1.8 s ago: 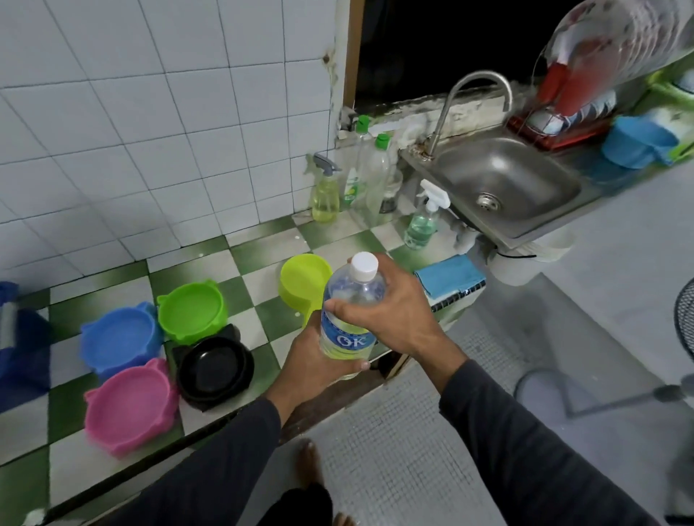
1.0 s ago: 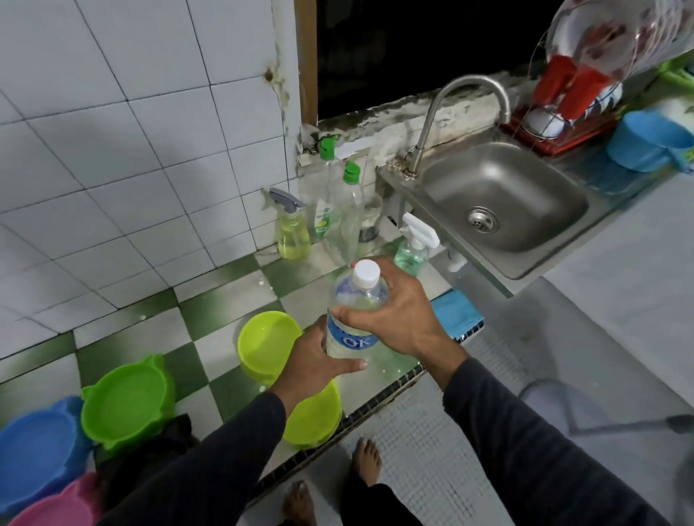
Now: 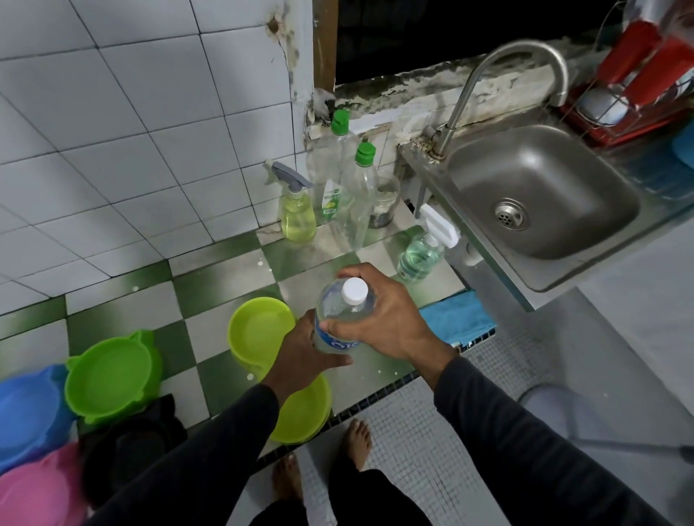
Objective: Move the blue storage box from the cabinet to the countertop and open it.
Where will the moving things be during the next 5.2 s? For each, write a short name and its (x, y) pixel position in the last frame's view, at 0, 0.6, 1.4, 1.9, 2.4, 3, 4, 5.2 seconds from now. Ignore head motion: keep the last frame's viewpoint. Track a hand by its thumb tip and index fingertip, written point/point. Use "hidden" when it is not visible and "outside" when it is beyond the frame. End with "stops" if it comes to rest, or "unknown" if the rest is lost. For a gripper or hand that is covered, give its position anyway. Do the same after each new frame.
left hand: (353, 359)/(331, 317) (349, 359)/(332, 317) (299, 358)/(291, 311) (261, 426)/(252, 372) outside/(115, 511) outside outside outside
right hand: (322, 322)/(340, 275) (318, 329)/(335, 267) (360, 375)/(391, 319) (344, 443)/(361, 392) outside/(282, 464) outside outside outside

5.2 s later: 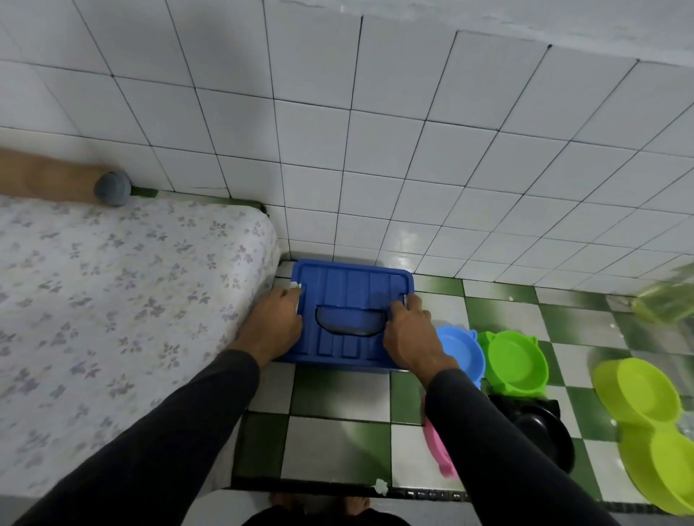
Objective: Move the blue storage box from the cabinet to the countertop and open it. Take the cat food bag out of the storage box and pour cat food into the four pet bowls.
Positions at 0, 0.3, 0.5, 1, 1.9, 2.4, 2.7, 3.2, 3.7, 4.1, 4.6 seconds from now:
blue storage box lid with handle: (349, 314) (349, 314) (349, 314) (349, 314) (350, 315) (351, 312) (327, 284) (191, 280) (155, 281) (135, 284) (132, 285)
left hand: (294, 311)/(296, 286) (292, 306)/(299, 288) (293, 306)/(298, 294) (298, 307)/(297, 292) (292, 300)/(289, 284) (289, 295)/(287, 276) (252, 275)/(254, 257) (90, 288)/(98, 270) (56, 288)/(60, 265) (145, 267)/(144, 243) (321, 278)/(326, 263)
right hand: (389, 325)/(394, 310) (398, 323)/(396, 300) (402, 317)/(398, 297) (413, 309)/(414, 295) (412, 302)/(413, 297) (418, 309)/(417, 295) (391, 275)/(399, 262) (240, 271)/(242, 266) (189, 276)/(194, 280) (223, 279)/(240, 264) (373, 304)/(382, 290)

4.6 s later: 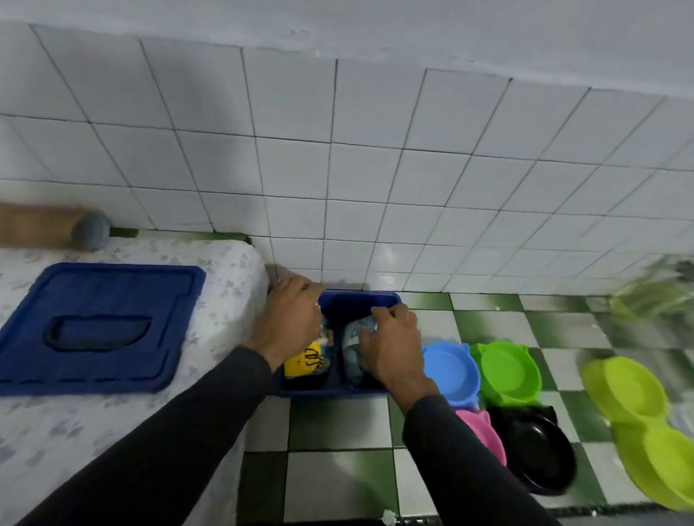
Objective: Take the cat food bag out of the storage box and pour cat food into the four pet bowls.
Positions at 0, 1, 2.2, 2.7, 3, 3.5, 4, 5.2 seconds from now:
open light blue cat food bag: (357, 345) (373, 344) (360, 332) (360, 331) (357, 320) (353, 311) (409, 316) (555, 372)
left hand: (312, 307)/(317, 291) (376, 311)/(379, 311) (354, 290)/(354, 296) (345, 286)/(343, 294) (328, 267)/(333, 276) (328, 326)/(338, 300) (370, 323)/(379, 296) (509, 379)/(518, 358)
right hand: (367, 328)/(374, 313) (382, 366)/(386, 353) (365, 371)/(362, 356) (366, 359)/(373, 349) (384, 338)/(384, 338) (403, 317)/(395, 308) (452, 304)/(458, 311) (580, 349)/(571, 343)

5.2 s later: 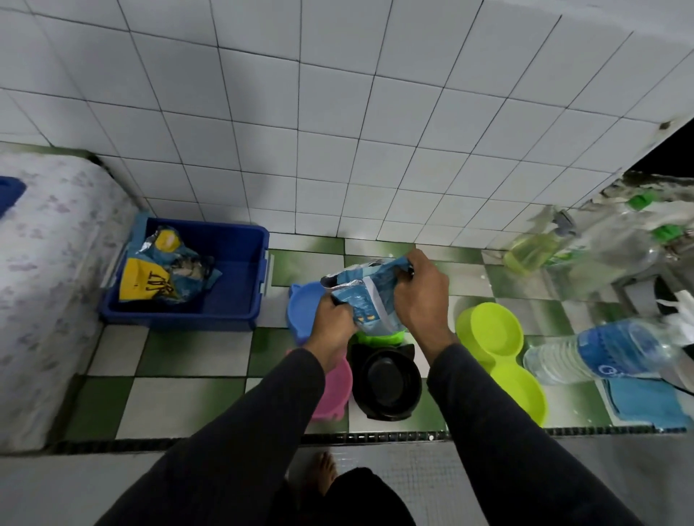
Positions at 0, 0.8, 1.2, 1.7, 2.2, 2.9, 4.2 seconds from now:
left hand: (351, 310)/(362, 290) (372, 309)/(375, 295) (373, 313)/(376, 296) (371, 317)/(373, 299) (368, 319)/(369, 299) (367, 324)/(368, 304) (377, 313)/(372, 293)
right hand: (408, 278)/(399, 272) (392, 268)/(392, 265) (382, 264)/(385, 262) (372, 259)/(374, 259) (362, 264)/(364, 260) (356, 268)/(360, 262) (397, 260)/(392, 261)

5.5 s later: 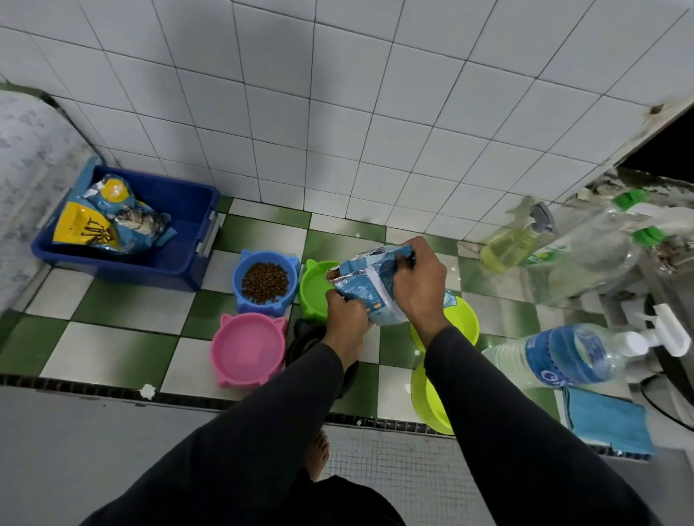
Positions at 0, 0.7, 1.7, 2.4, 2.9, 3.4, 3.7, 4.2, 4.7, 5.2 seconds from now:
open light blue cat food bag: (372, 283) (376, 293) (369, 292) (365, 291) (365, 288) (367, 289) (369, 289) (380, 294) (392, 295) (400, 303)
left hand: (367, 302)/(356, 283) (379, 314)/(382, 295) (375, 323)/(381, 301) (373, 321)/(373, 297) (367, 307)/(374, 296) (364, 308)/(373, 297) (365, 306)/(371, 297) (367, 308)/(369, 291) (374, 308)/(367, 290) (375, 314)/(376, 296)
right hand: (407, 259)/(400, 256) (388, 261)/(391, 259) (361, 269)/(379, 257) (357, 268)/(373, 255) (356, 266)/(374, 252) (360, 261)/(377, 251) (365, 260)/(380, 253) (400, 267)/(398, 266) (425, 272)/(420, 266) (433, 286)/(431, 278)

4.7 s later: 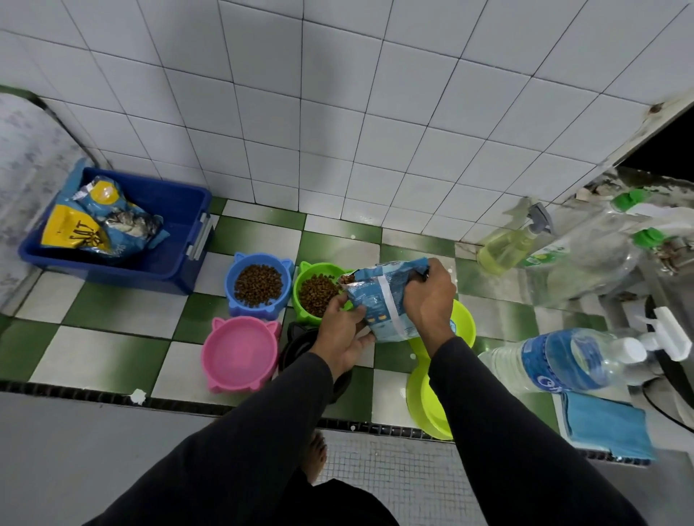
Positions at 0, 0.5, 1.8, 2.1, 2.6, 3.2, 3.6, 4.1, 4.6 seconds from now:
open light blue cat food bag: (386, 298) (394, 307) (371, 392) (366, 395) (356, 394) (350, 390) (347, 384) stops
left hand: (367, 312)/(360, 293) (368, 317)/(369, 299) (348, 402)/(354, 390) (348, 411)/(359, 398) (344, 409)/(357, 398) (343, 405)/(358, 399) (344, 403)/(358, 396) (348, 402)/(360, 391) (346, 399)/(357, 387)
right hand: (419, 275)/(414, 269) (427, 289)/(425, 281) (410, 375)/(409, 365) (391, 379)/(396, 364) (369, 365)/(375, 354) (358, 355)/(363, 348) (353, 351)/(359, 343) (352, 348)/(359, 339) (351, 345)/(360, 338)

